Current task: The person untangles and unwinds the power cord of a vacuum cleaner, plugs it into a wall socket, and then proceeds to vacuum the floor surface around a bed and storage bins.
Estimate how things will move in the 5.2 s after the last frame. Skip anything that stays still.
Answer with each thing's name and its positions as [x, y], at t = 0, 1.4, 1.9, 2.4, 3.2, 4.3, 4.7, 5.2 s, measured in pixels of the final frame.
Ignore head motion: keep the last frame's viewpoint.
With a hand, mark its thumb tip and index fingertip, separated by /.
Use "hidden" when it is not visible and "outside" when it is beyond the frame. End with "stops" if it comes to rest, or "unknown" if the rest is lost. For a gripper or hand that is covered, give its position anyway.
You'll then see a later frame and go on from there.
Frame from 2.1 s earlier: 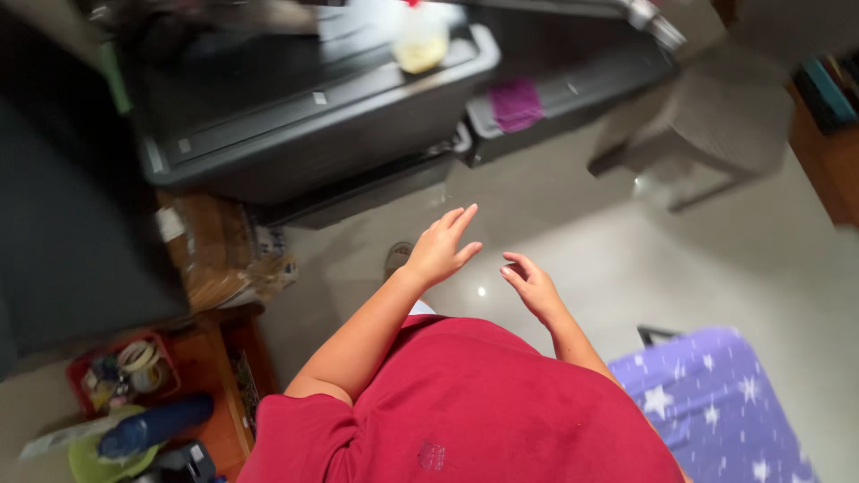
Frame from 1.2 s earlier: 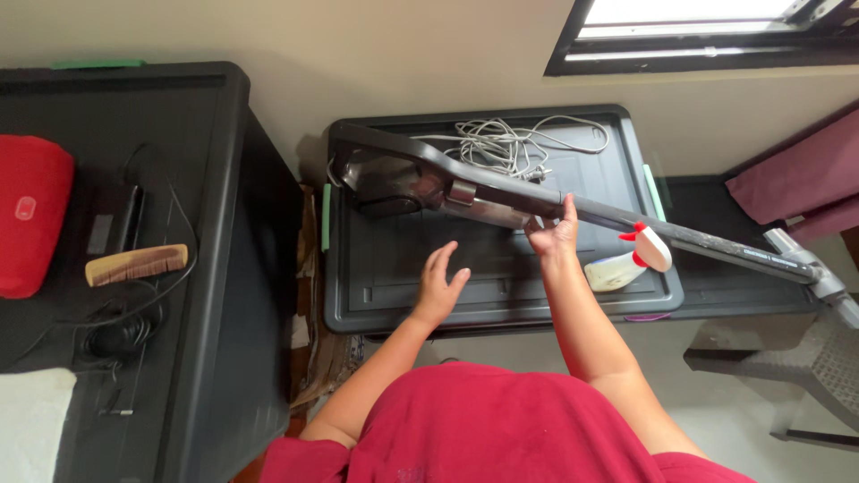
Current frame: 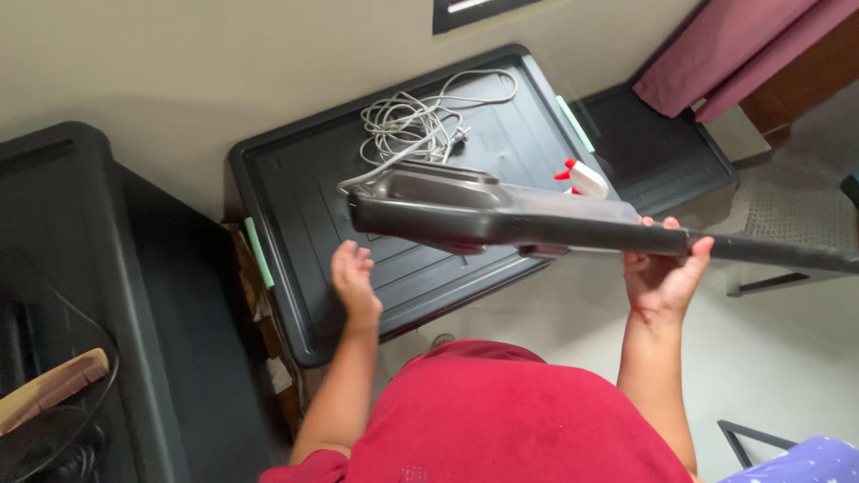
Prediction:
dark grey stick vacuum cleaner: [517, 217] [591, 390] [670, 465] outside outside outside outside outside
grey power cord with plug: [413, 125] [495, 299] [727, 465] outside outside outside outside outside
left hand: [349, 253]/[350, 241] [510, 327]/[511, 322] outside outside outside outside outside outside
right hand: [719, 241]/[670, 225] [696, 355]/[656, 337] [760, 411]/[718, 402] [822, 402]/[803, 400] outside outside outside outside

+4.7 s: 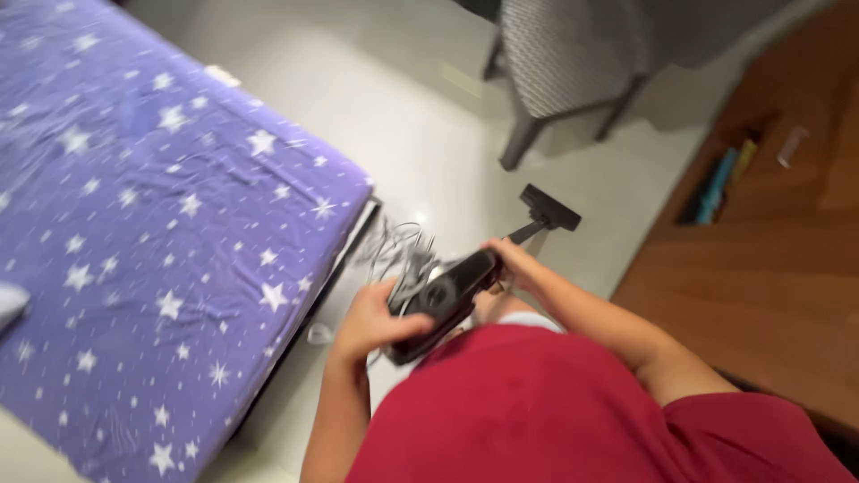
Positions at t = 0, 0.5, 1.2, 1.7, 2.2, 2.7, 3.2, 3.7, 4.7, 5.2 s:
dark grey stick vacuum cleaner: [454, 288] [416, 313] [559, 113] [552, 112] [469, 185] [421, 251] [407, 268] [376, 307] [354, 231] [368, 88]
grey power cord with plug: [400, 262] [361, 343] [543, 128] [533, 135] [441, 205] [387, 258] [381, 255] [357, 279] [340, 239] [345, 147]
grey woven plastic chair: [584, 54] [584, 54] [596, 58] [586, 88] [575, 147] [569, 214] [549, 300] [515, 391] [508, 383] [508, 383]
blue and white clip fan: hidden hidden outside outside [779, 59] [750, 225] [683, 415] outside outside hidden
left hand: [424, 326]/[423, 303] [429, 355]/[416, 344] [593, 110]/[571, 110] [587, 115]/[566, 117] [500, 214]/[493, 216] [446, 278]/[443, 278] [428, 290]/[426, 288] [394, 328]/[398, 318] [372, 281]/[383, 269] [352, 152]/[354, 162]
right hand: [484, 242]/[489, 245] [445, 253]/[448, 238] outside [725, 80]/[725, 87] [663, 194]/[669, 195] [612, 306]/[630, 305] [544, 420]/[557, 424] outside [382, 271]/[392, 261] [432, 123]/[437, 128]

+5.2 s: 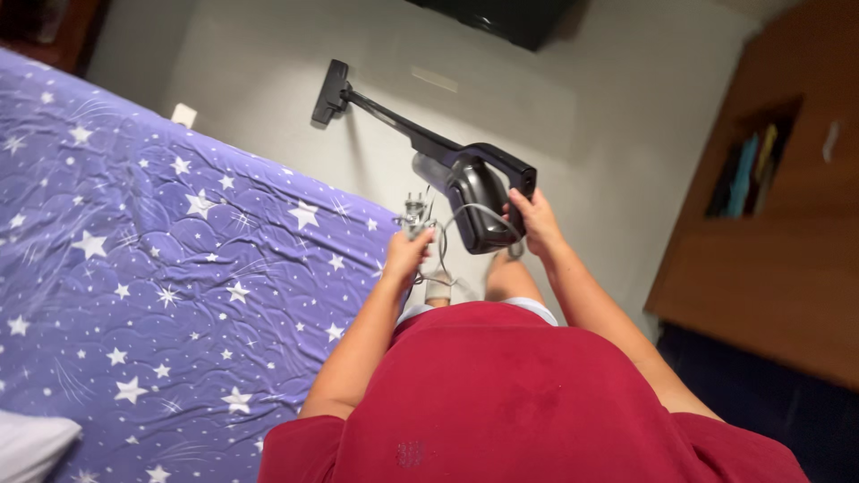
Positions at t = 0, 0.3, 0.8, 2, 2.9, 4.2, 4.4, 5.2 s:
dark grey stick vacuum cleaner: [459, 177] [489, 99] outside [333, 102] stops
grey power cord with plug: [420, 225] [377, 165] [427, 57] outside outside outside [648, 2] [646, 27]
left hand: [431, 231]/[431, 239] [390, 159]/[393, 170] [433, 43]/[436, 52] outside outside [611, 17]/[590, 13] [678, 15]/[653, 4] outside
right hand: [514, 191]/[515, 192] [545, 92]/[547, 98] outside outside outside outside/[759, 5] outside outside

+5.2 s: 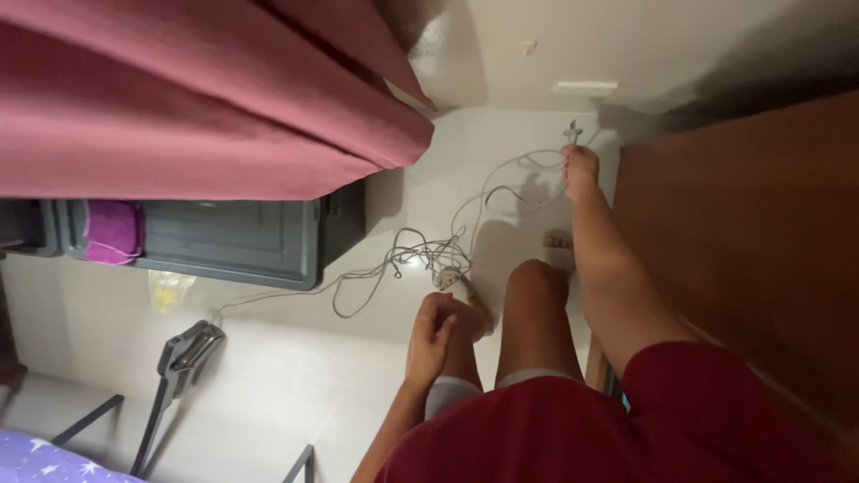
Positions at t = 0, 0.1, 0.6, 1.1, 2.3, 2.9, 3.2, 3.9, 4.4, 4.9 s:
dark grey stick vacuum cleaner: [181, 365] [181, 365] [181, 365] [181, 365] [181, 365] [181, 365] [181, 365] [179, 366] [186, 369] [49, 482]
grey power cord with plug: [432, 252] [432, 246] [440, 243] [432, 242] [133, 385] stops
left hand: [451, 319]/[451, 300] [457, 306]/[457, 289] [467, 289]/[467, 272] [461, 280]/[462, 264] [429, 392]/[419, 370] outside/[226, 475] [178, 479]/[178, 469] [104, 447]/[112, 435] [119, 453]/[125, 443] outside
right hand: [569, 143]/[561, 147] [568, 127]/[562, 133] [566, 111]/[561, 115] [566, 114]/[567, 115] [461, 336]/[461, 323] [198, 407]/[206, 395] [131, 398]/[143, 387] [186, 342]/[172, 329] [195, 357]/[202, 344] outside/[56, 482]

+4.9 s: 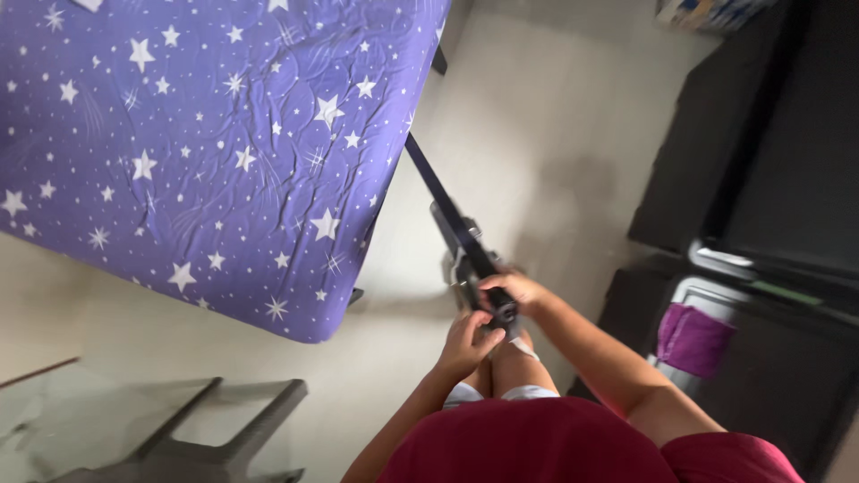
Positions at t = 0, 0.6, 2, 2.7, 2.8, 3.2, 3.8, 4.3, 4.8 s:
dark grey stick vacuum cleaner: [470, 255] [426, 412] [546, 338] [602, 172] [599, 172] [523, 234] [452, 240] [472, 63] [495, 70]
left hand: [504, 334]/[489, 320] outside/[434, 446] [539, 422]/[559, 385] [584, 245]/[619, 215] [582, 248]/[614, 218] [514, 324]/[537, 286] [464, 341]/[479, 294] [469, 126]/[491, 97] [472, 131]/[494, 116]
right hand: [482, 284]/[474, 274] [456, 415]/[448, 414] [573, 361]/[565, 361] [629, 210]/[620, 216] [625, 209]/[623, 210] [549, 273]/[555, 255] [489, 275]/[483, 270] [501, 87]/[503, 85] [518, 110]/[532, 107]

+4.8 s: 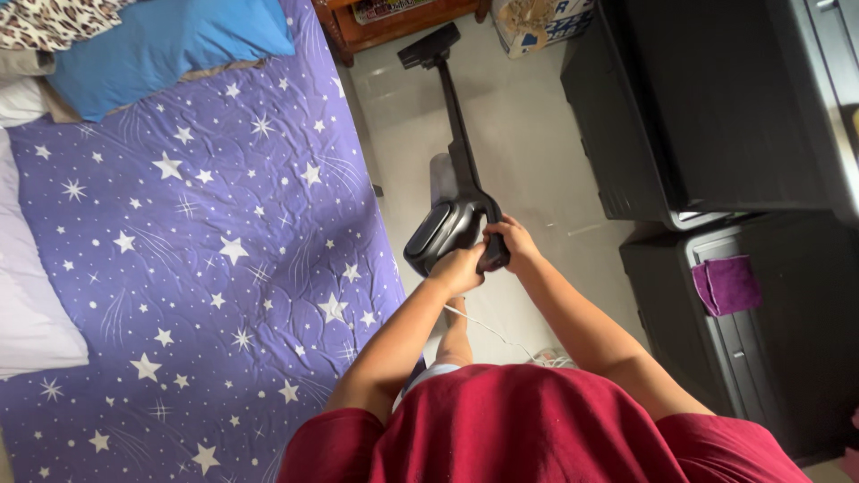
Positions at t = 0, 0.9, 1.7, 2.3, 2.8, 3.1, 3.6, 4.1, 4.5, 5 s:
dark grey stick vacuum cleaner: [455, 212] [583, 399] outside outside outside outside outside [558, 328] [529, 251] [529, 267]
left hand: [477, 275]/[484, 252] outside/[615, 449] outside outside outside outside outside [624, 384]/[616, 365] [590, 289]/[583, 265] [593, 314]/[586, 292]
right hand: [491, 227]/[496, 213] [617, 420]/[613, 403] outside outside outside outside outside/[611, 475] [616, 332]/[595, 322] [579, 247]/[566, 244] [559, 247]/[554, 249]

